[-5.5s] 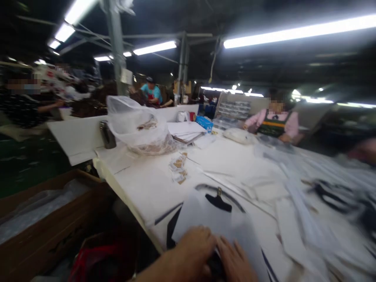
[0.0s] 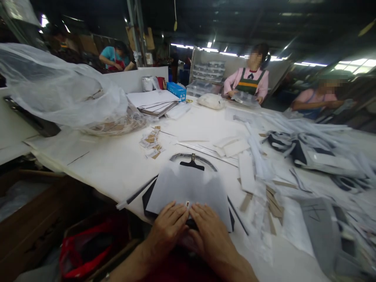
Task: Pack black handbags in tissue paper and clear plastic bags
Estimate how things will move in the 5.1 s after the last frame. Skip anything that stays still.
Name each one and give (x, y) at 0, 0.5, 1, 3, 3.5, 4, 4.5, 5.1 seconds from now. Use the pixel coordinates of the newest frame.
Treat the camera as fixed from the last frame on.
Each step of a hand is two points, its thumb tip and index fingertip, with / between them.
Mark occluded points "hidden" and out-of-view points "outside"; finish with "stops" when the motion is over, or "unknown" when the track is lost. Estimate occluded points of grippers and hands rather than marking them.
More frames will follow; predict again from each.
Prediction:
black handbag: (189, 200) (189, 200) (189, 200) (188, 197) (188, 192) (186, 191) (187, 189) (187, 193)
left hand: (184, 222)/(192, 215) (190, 226)/(191, 214) (198, 192)/(198, 184) unknown
right hand: (195, 227)/(188, 210) (192, 212)/(187, 199) (194, 213)/(188, 201) (193, 180)/(189, 185) (194, 180)/(189, 183) (193, 180)/(190, 181) (188, 182)/(190, 177) (190, 180)/(192, 183)

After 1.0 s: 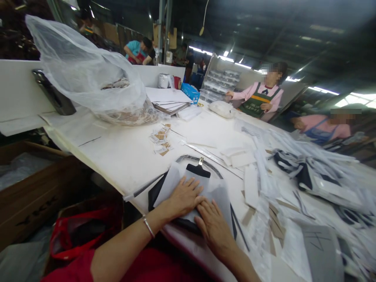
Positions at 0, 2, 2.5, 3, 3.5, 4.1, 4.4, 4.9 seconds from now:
black handbag: (193, 201) (193, 199) (192, 194) (191, 192) (191, 191) (192, 195) stops
right hand: (198, 216)/(193, 203) (200, 183)/(195, 187) (200, 183)/(194, 185) (198, 182)/(194, 183) (193, 184)/(195, 179) (196, 182)/(196, 186) (198, 182)/(194, 182) (196, 178)/(195, 188)

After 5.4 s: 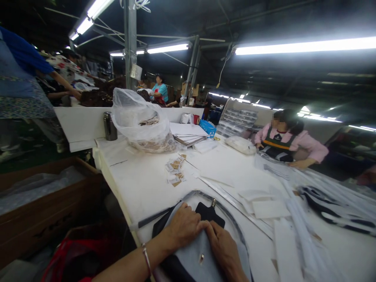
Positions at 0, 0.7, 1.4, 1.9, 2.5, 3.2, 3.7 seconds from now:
black handbag: (202, 244) (202, 243) (202, 241) (199, 247) (200, 252) (196, 266) (197, 260)
left hand: (206, 223)/(198, 226) (206, 224)/(198, 219) (203, 219)/(203, 218) (204, 223)/(202, 223) (204, 232)/(196, 227) (193, 278)/(190, 263) outside/(192, 273)
right hand: (207, 222)/(207, 235) (208, 221)/(217, 207) (213, 214)/(221, 206) (208, 223)/(210, 217) (205, 231)/(202, 225) (204, 265)/(202, 259) (200, 278)/(194, 267)

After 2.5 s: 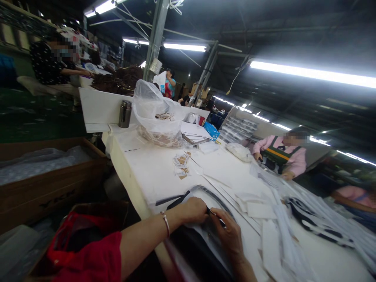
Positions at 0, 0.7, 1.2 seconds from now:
black handbag: (206, 235) (203, 244) (204, 240)
left hand: (209, 220)/(201, 216) (202, 252)/(198, 242) (195, 258)/(199, 249)
right hand: (213, 218)/(211, 213) (210, 244)/(208, 240) (207, 252)/(202, 244)

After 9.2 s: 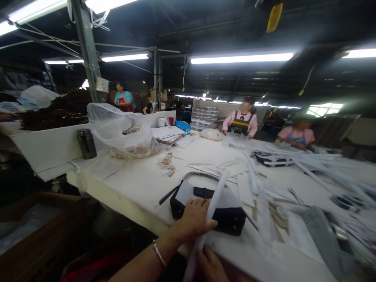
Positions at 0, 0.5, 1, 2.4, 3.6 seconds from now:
black handbag: (207, 205) (206, 204) (208, 203) (208, 201) (206, 189)
white tissue paper sheet: (206, 198) (206, 197) (208, 196) (208, 199) (208, 180)
rolled white tissue tube: (208, 218) (222, 210) (216, 230) (206, 221) (203, 195)
left hand: (218, 224)/(211, 202) (213, 222)/(210, 202) (208, 229)/(211, 202) (205, 219)/(211, 208) (205, 193)/(209, 188)
right hand: (195, 251)/(198, 257) (214, 214)/(212, 217) (215, 225)/(216, 231) (219, 220)/(212, 215) (214, 202)/(212, 194)

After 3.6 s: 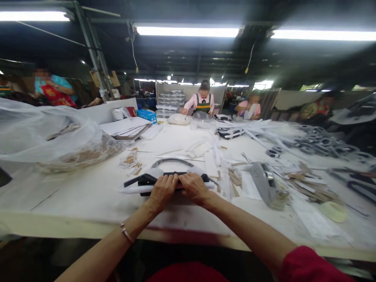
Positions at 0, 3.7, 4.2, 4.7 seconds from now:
black handbag: (173, 179) (180, 184) stops
white tissue paper sheet: (174, 170) (181, 181) stops
rolled white tissue tube: (169, 187) (172, 201) stops
left hand: (173, 183)/(176, 177) (177, 200)/(184, 187) (175, 197)/(184, 186) (175, 197)/(183, 185)

